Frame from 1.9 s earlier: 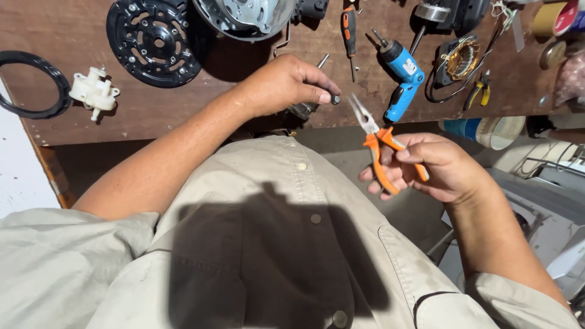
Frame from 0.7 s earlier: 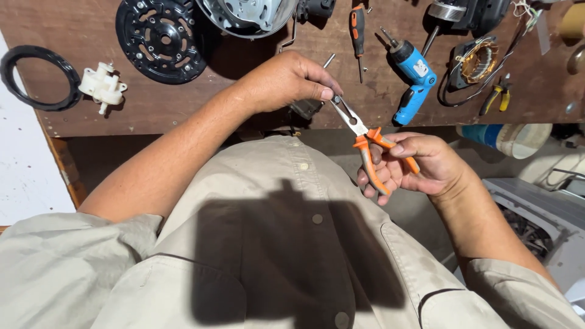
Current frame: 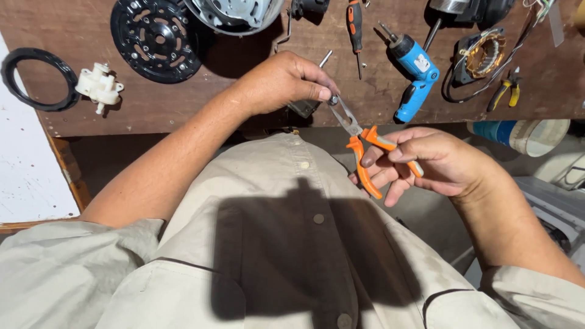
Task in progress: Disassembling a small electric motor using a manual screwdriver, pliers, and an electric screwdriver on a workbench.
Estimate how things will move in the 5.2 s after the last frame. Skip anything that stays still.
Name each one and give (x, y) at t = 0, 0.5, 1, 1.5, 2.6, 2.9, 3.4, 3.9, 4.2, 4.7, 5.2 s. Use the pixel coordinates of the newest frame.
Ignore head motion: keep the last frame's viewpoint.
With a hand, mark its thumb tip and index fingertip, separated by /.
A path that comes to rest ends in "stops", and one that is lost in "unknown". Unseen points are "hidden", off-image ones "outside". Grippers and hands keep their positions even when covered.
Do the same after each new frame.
orange-handled needle-nose pliers: (364, 141) (359, 137) (363, 136) (366, 128) (376, 130) (382, 93) (349, 55) stops
blue electric screwdriver: (416, 69) (416, 69) (416, 69) (416, 69) (416, 69) (416, 69) (416, 69) (416, 69) (410, 59) (423, 64) (420, 101)
small silver electric motor: (304, 105) (303, 105) (304, 108) (303, 103) (303, 102) (301, 96) (301, 87) (299, 78) stops
left hand: (331, 95)/(337, 91) (333, 98)/(339, 94) (336, 103)/(342, 100) (337, 103)/(343, 100) (329, 96)/(338, 99) (330, 108)/(339, 87) (292, 106)/(288, 69) (310, 109)/(281, 55) (313, 103)/(275, 57) (317, 106)/(274, 49) (319, 101)/(283, 55)
right hand: (391, 156)/(363, 161) (394, 153)/(367, 165) (400, 142)/(355, 156) (405, 130)/(390, 158) (421, 156)/(400, 167) (370, 109)/(369, 101) (347, 94)/(354, 71) (377, 96)/(375, 78) (401, 94)/(417, 76) (421, 85)/(424, 79) (419, 128)/(433, 107)

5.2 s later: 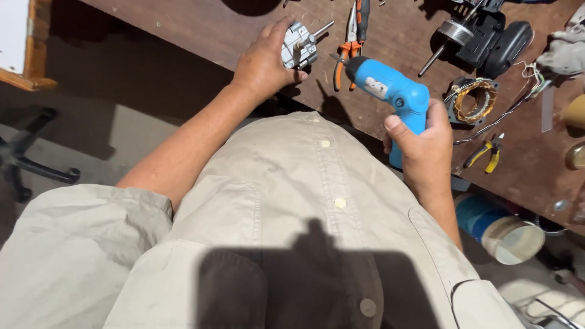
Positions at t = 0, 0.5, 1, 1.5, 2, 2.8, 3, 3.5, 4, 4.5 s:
blue electric screwdriver: (395, 91) (374, 65) (371, 62) (369, 37) (370, 43) (364, 63) (368, 51) (366, 51) (366, 48) (353, 46)
small silver electric motor: (298, 47) (305, 45) (307, 45) (307, 45) (316, 51) stops
left hand: (307, 77)/(291, 17) (311, 76)/(295, 16) (313, 76)/(297, 16) (310, 79)/(296, 19) (316, 82)/(303, 24) (313, 83)/(302, 20) (314, 82)/(300, 24) (316, 81)/(301, 19) (318, 80)/(301, 22) (314, 83)/(301, 24)
right hand: (385, 116)/(406, 108) (372, 91)/(391, 80) (367, 93)/(392, 73) (367, 63)/(403, 49) (379, 65)/(395, 74) (384, 103)/(389, 43) (379, 75)/(412, 16) (380, 87)/(400, 27) (355, 54)/(379, 25) (342, 61)/(369, 35)

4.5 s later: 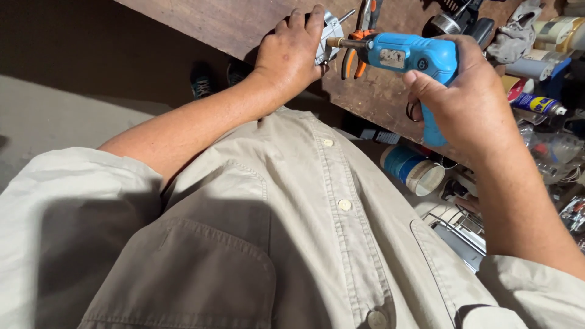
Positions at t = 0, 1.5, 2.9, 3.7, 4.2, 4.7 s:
blue electric screwdriver: (415, 58) (419, 55) (423, 55) (430, 48) (460, 31) (450, 26)
small silver electric motor: (329, 39) (329, 39) (317, 29) (317, 27) (314, 35) (314, 35)
left hand: (323, 69)/(317, 6) (325, 71)/(319, 6) (320, 65)/outside (323, 57)/outside outside outside
right hand: (409, 75)/(432, 48) (418, 73)/(431, 38) (421, 79)/(434, 35) (434, 68)/(441, 27) (470, 55)/(463, 14) (456, 50)/(456, 16)

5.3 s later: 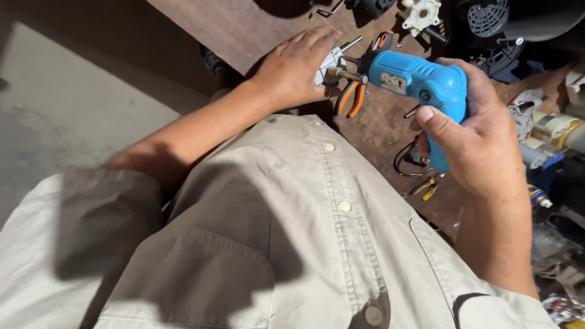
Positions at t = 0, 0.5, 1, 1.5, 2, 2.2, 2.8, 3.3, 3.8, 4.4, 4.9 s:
blue electric screwdriver: (420, 82) (417, 76) (416, 72) (420, 69) (420, 69) (412, 63) (399, 51) (401, 60) (403, 60) (408, 55) (410, 58)
left hand: (334, 93)/(339, 33) (332, 89)/(340, 33) (339, 90)/(340, 34) (326, 90)/(340, 33) (330, 90)/(341, 34) (331, 79)/(341, 35) (347, 83)/(340, 40) (341, 91)/(343, 41) (338, 93)/(342, 37) (323, 58)/(345, 33) (328, 45)/(344, 48)
right hand: (418, 110)/(437, 66) (413, 102)/(432, 58) (416, 103)/(434, 50) (419, 102)/(434, 48) (420, 103)/(432, 51) (420, 100)/(433, 34) (403, 86)/(422, 49) (406, 99)/(427, 44) (405, 94)/(426, 42) (414, 88)/(430, 45) (411, 90)/(429, 49)

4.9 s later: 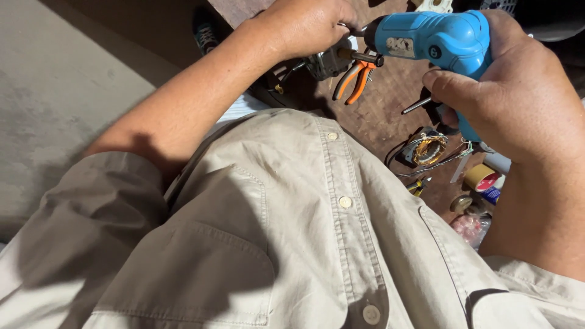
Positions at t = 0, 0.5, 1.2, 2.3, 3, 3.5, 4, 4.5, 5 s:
blue electric screwdriver: (435, 42) (443, 51) (439, 136) (374, 144) (378, 139) (377, 138) (376, 133) (376, 129) (386, 124)
small silver electric motor: (331, 58) (331, 58) (331, 58) (341, 75) (339, 76) (339, 79) (340, 79) (339, 75) (341, 55)
left hand: (340, 29)/(356, 35) (345, 26)/(339, 23) outside (320, 94)/(361, 51) (326, 95)/(362, 49) (320, 95)/(362, 50) (321, 94)/(362, 51) (327, 103)/(369, 42) (332, 86)/(335, 64)
right hand: (432, 77)/(455, 35) (438, 90)/(460, 58) (424, 168)/(433, 150) (365, 165)/(389, 149) (369, 162)/(392, 150) (373, 157)/(393, 147) (362, 160)/(393, 137) (366, 157)/(396, 134) (374, 154)/(405, 128)

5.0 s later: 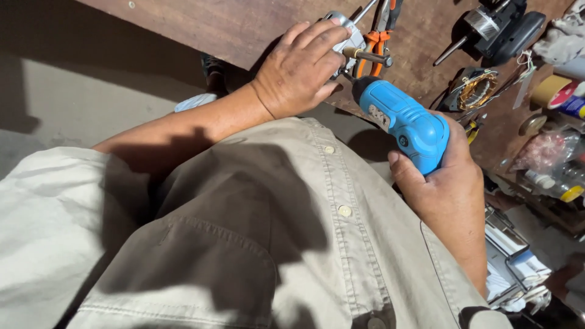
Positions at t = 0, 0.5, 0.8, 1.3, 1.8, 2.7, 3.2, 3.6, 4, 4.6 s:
blue electric screwdriver: (404, 121) (411, 111) (413, 110) (425, 111) (412, 118) (389, 120) (396, 92) (391, 83) (388, 86) (385, 88)
small silver electric motor: (344, 41) (341, 24) (340, 20) (334, 23) (321, 35) (347, 49) (347, 47) (346, 48) (347, 46) (337, 40)
left hand: (342, 80)/(338, 60) (334, 65)/(336, 53) (335, 64)/(334, 49) (331, 57)/(325, 47) outside (324, 59)/(347, 11) (352, 83)/(347, 11) (353, 84)/(348, 12) (308, 61)/(347, 11) (328, 59)/(323, 42)
right hand: (398, 157)/(426, 117) (411, 148)/(429, 103) (414, 148)/(429, 97) (425, 149)/(441, 101) (414, 155)/(429, 112) (376, 150)/(396, 127) (386, 119)/(407, 107) (381, 118)/(411, 91) (384, 124)/(413, 105) (381, 127)/(409, 94)

